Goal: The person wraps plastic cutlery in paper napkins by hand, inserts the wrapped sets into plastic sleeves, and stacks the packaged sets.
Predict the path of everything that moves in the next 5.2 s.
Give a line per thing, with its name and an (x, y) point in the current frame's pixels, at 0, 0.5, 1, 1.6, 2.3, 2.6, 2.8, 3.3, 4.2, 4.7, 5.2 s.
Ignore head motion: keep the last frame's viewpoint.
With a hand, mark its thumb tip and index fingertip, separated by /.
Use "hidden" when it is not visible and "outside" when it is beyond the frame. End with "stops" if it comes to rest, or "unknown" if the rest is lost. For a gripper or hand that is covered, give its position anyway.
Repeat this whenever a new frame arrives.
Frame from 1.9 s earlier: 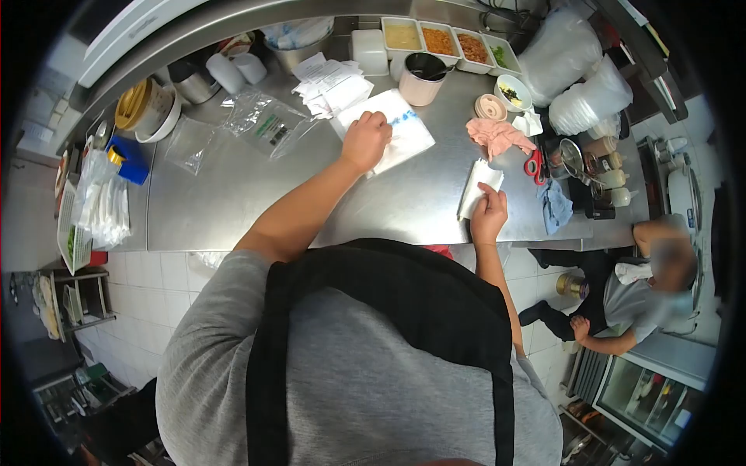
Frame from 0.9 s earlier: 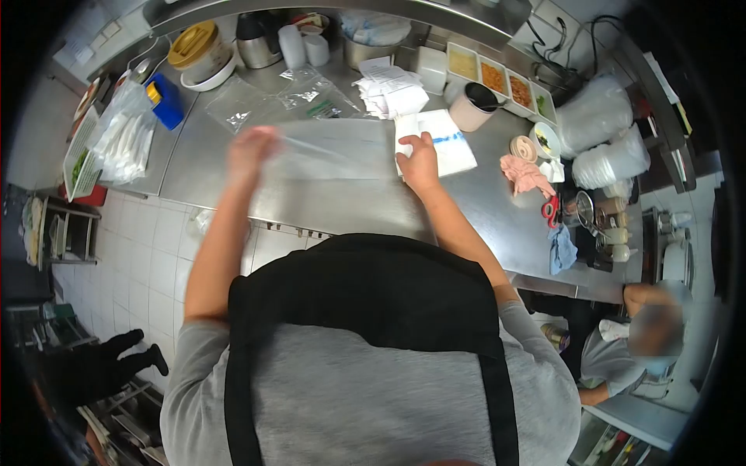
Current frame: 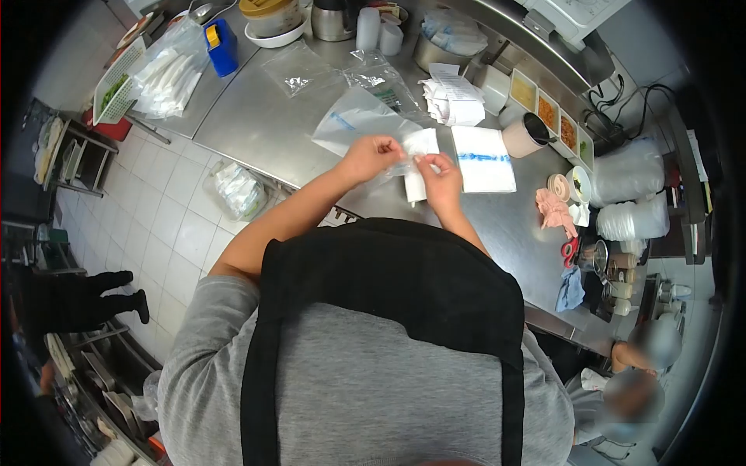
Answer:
napkin-wrapped cutlery set: (418, 161) (416, 160) (450, 171) (407, 150) (387, 171) (389, 180) (392, 185) (382, 172) (375, 173) (376, 182) (371, 171)
translucent plastic sleeve: (359, 123) (342, 143) (362, 130) (391, 130) (407, 157) (409, 164) (401, 159) (402, 161) (395, 159) (398, 162) (392, 157)
left hand: (404, 157)/(400, 159) (405, 171)/(399, 153) (385, 156)/(397, 152) (407, 189)/(434, 166) (377, 128)/(375, 103) (372, 138)/(372, 129) (372, 140)/(373, 137) (371, 135)/(369, 133) (361, 139)/(359, 134) (369, 158)/(373, 142) (356, 135)/(356, 133)
right hand: (416, 159)/(421, 160) (410, 161)/(413, 165) (442, 169)/(450, 160) (412, 176)/(410, 159) (398, 193)/(385, 172) (399, 192)/(392, 181) (400, 184)/(393, 178) (394, 193)/(378, 175) (392, 191)/(374, 179) (393, 189)/(382, 174) (393, 195)/(377, 179)

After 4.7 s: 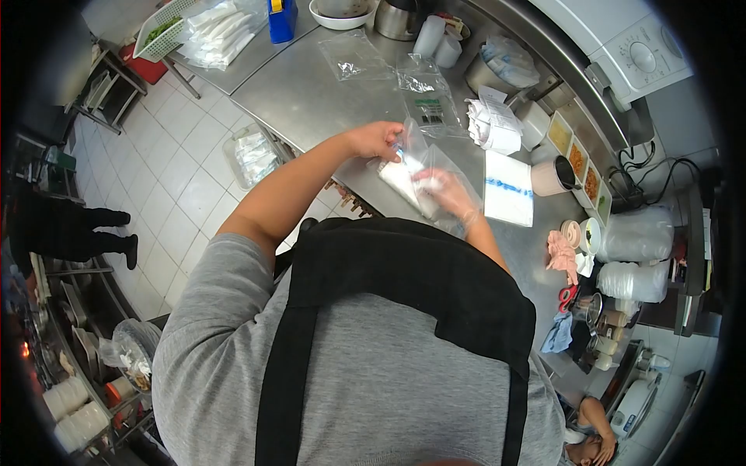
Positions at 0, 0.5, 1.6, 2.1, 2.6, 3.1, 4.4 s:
napkin-wrapped cutlery set: (406, 184) (404, 172) (299, 114) (272, 116) (248, 97) outside hidden
translucent plastic sleeve: (431, 170) (427, 164) (323, 102) (304, 105) (283, 96) outside hidden
plain clear plastic wrapper: (352, 57) (352, 57) (352, 57) (352, 57) (352, 57) (352, 57) (356, 85)
clear plastic wrapper with green label: (427, 98) (427, 98) (427, 98) (427, 98) (427, 98) (427, 98) (371, 87)
left hand: (406, 159)/(412, 145) (399, 133)/(399, 132) (281, 115)/(287, 90) (255, 117)/(266, 96) (234, 98)/(250, 71) outside (344, 82)/(357, 75)
right hand: (420, 195)/(413, 177) (419, 201)/(407, 181) (352, 121)/(357, 93) (354, 96)/(358, 81) (338, 98)/(345, 95) (351, 120)/(354, 116) (333, 102)/(335, 91)

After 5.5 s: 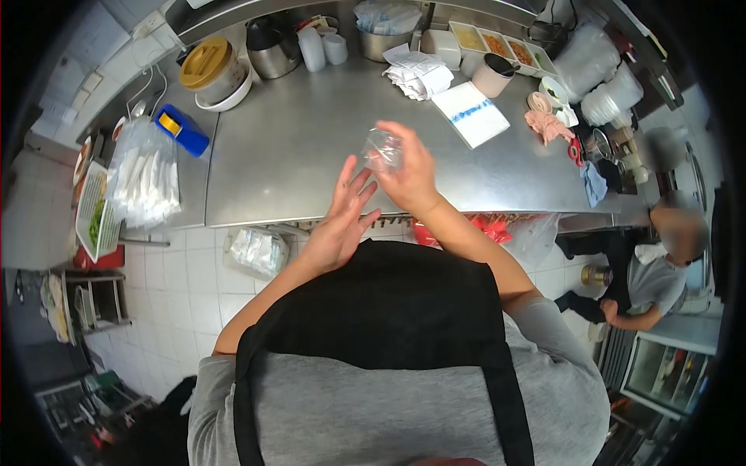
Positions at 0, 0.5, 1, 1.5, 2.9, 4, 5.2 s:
plain clear plastic wrapper: (382, 150) (426, 224) (532, 291) (563, 247) hidden hidden hidden
clear plastic wrapper with green label: (382, 150) (467, 233) (537, 293) (567, 248) hidden hidden hidden
clear packaging bag with blue print: hidden hidden (455, 245) (455, 245) (455, 245) (455, 245) (492, 291)
translucent plastic trash bag: (532, 238) (532, 238) (532, 238) (532, 238) (537, 243) (546, 242) (546, 242)
left hand: (357, 193)/(359, 164) (442, 240)/(433, 222) (431, 339)/(429, 333) (521, 291)/(508, 290) (539, 271)/(534, 271) (453, 343)/(435, 339) (497, 302)/(497, 297)
right hand: (367, 156)/(381, 143) (443, 232)/(445, 230) (540, 285)/(536, 291) (570, 253)/(571, 239) (545, 239)/(543, 237) (440, 270)/(446, 263) (513, 292)/(503, 285)

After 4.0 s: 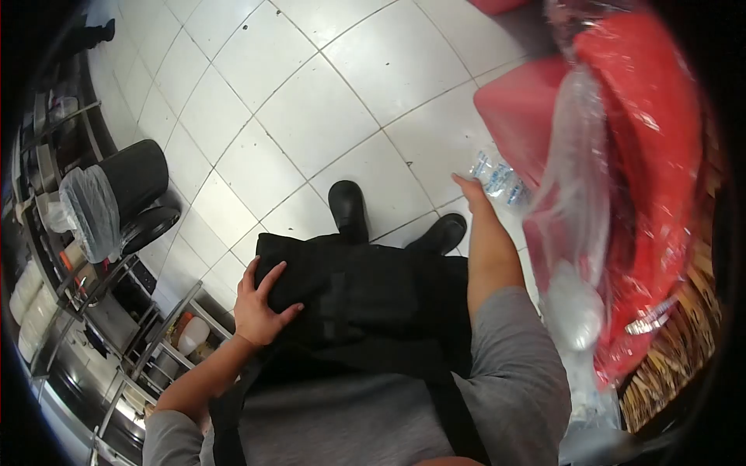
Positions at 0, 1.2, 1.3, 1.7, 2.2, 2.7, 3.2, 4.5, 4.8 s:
clear packaging bag with blue print: (498, 178) (457, 378) (526, 407) hidden hidden hidden hidden hidden hidden
left hand: (298, 309)/(283, 265) outside outside unknown
right hand: (447, 175)/(461, 178) outside outside unknown

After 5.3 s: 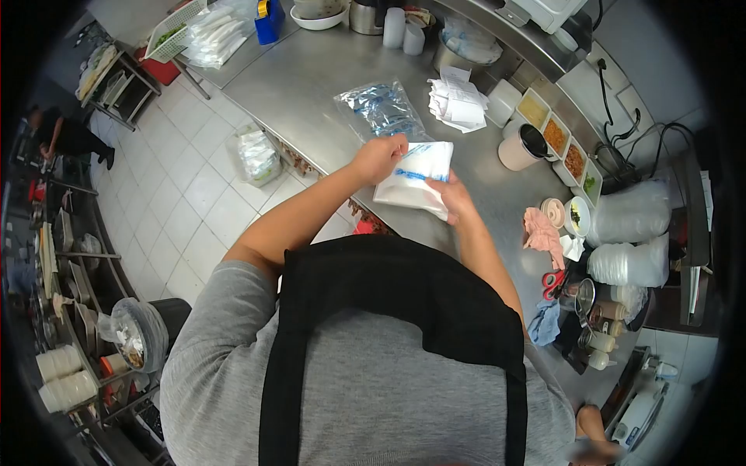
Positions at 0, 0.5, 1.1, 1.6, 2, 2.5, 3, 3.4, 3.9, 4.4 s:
stack of white plastic sleeves with blue stripe: (416, 177) (404, 182) (408, 181) (422, 166) (418, 128) (473, 196) (427, 292) (408, 393) outside outside
clear packaging bag with blue print: (381, 113) (385, 114) (382, 116) (377, 112) (409, 113) (488, 217) (433, 307) (406, 422) outside outside
left hand: (397, 158)/(401, 154) (398, 160)/(420, 146) (403, 169)/(432, 153) (399, 160)/(433, 145) (431, 188)/(463, 175) (472, 210)/(531, 159) (411, 248)/(428, 255) (399, 386)/(428, 379) outside outside
right hand: (425, 180)/(425, 166) (415, 175)/(409, 171) (430, 157)/(420, 167) (426, 174)/(426, 160) (445, 150)/(427, 137) (496, 191)/(473, 178) (459, 299)/(447, 297) (427, 436)/(435, 420) outside outside

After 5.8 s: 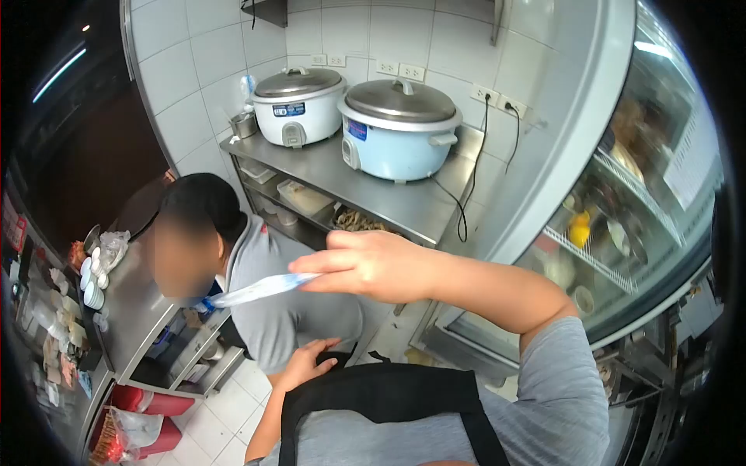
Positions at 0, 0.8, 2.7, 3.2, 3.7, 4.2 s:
stack of white plastic sleeves with blue stripe: (266, 288) outside hidden hidden hidden hidden
clear packaging bag with blue print: (266, 288) outside hidden hidden hidden hidden
left hand: (334, 362)/(336, 341) (312, 242)/(293, 218) outside outside outside outside
right hand: (343, 282)/(309, 287) outside outside (181, 443)/(93, 304) outside (236, 440)/(239, 435)

